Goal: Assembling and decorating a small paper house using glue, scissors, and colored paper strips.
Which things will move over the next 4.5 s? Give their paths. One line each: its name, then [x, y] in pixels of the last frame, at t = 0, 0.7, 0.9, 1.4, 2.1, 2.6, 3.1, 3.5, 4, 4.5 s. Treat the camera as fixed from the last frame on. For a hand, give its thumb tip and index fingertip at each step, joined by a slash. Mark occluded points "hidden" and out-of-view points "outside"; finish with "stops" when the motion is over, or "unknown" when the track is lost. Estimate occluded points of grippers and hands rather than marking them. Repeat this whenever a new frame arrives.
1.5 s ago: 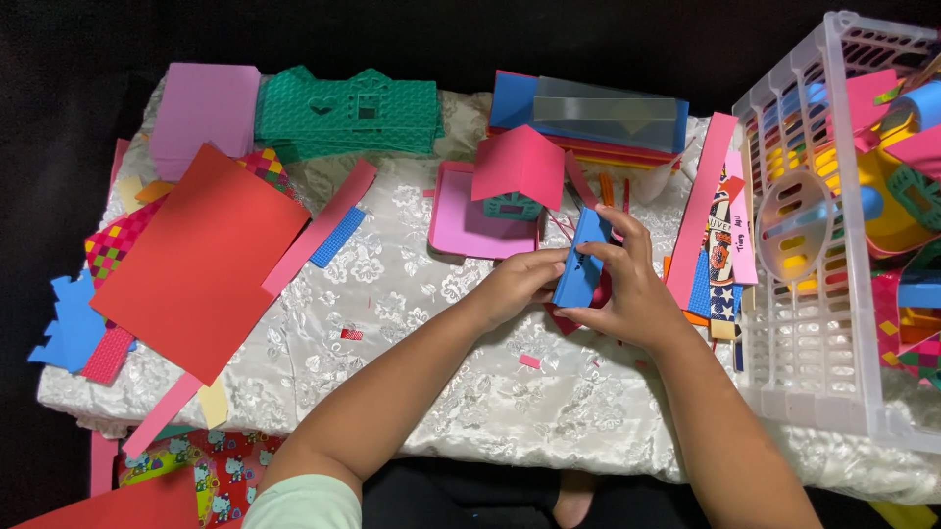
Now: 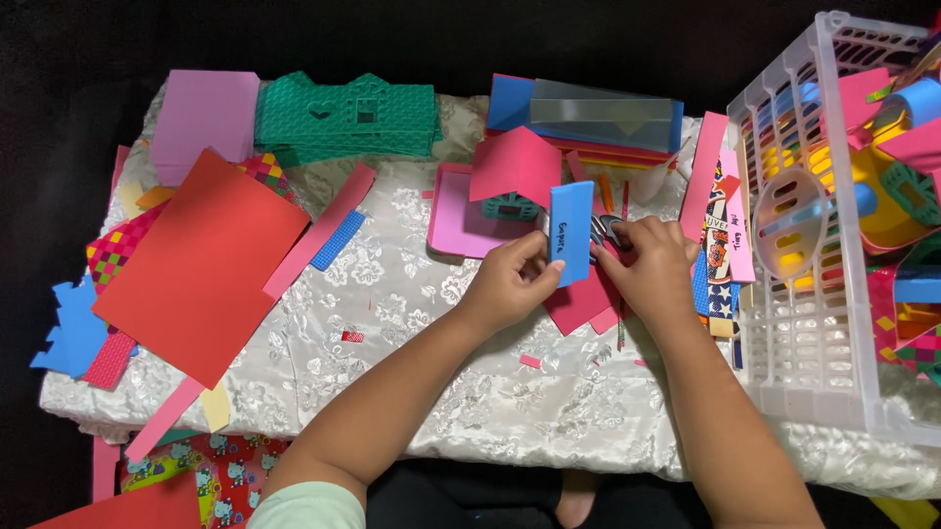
blue paper card with handwriting: [570, 232] [577, 247] [590, 260] [597, 265] [607, 258] [599, 258] [546, 206] [527, 195] [532, 198] [533, 203]
black-handled scissors: [606, 235] [646, 234] [675, 247] [658, 253] [668, 246] [668, 244] [637, 248] [582, 270] [574, 276] [572, 280]
left hand: [565, 270]/[553, 271] [566, 283]/[548, 283] [577, 290]/[566, 283] [579, 293]/[577, 278] [580, 282]/[581, 268] [579, 284]/[583, 258] [545, 240]/[535, 231] [530, 226]/[519, 220] [538, 230]/[524, 224] [538, 235]/[527, 226]
right hand: [593, 252]/[611, 230] [615, 246]/[651, 218] [612, 260]/[661, 223] [605, 253]/[648, 226] [622, 245]/[662, 223] [622, 247]/[662, 220] [599, 265]/[630, 202] [561, 292]/[559, 257] [555, 294]/[559, 277] [556, 297]/[560, 279]

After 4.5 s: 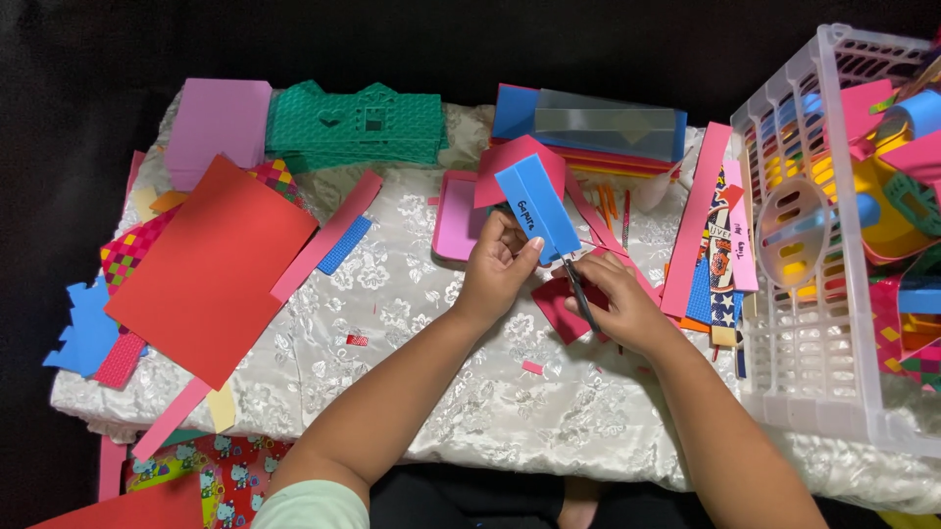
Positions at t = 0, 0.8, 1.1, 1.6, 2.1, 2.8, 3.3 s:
right hand: [558, 301]/[563, 284] [561, 304]/[571, 294] stops

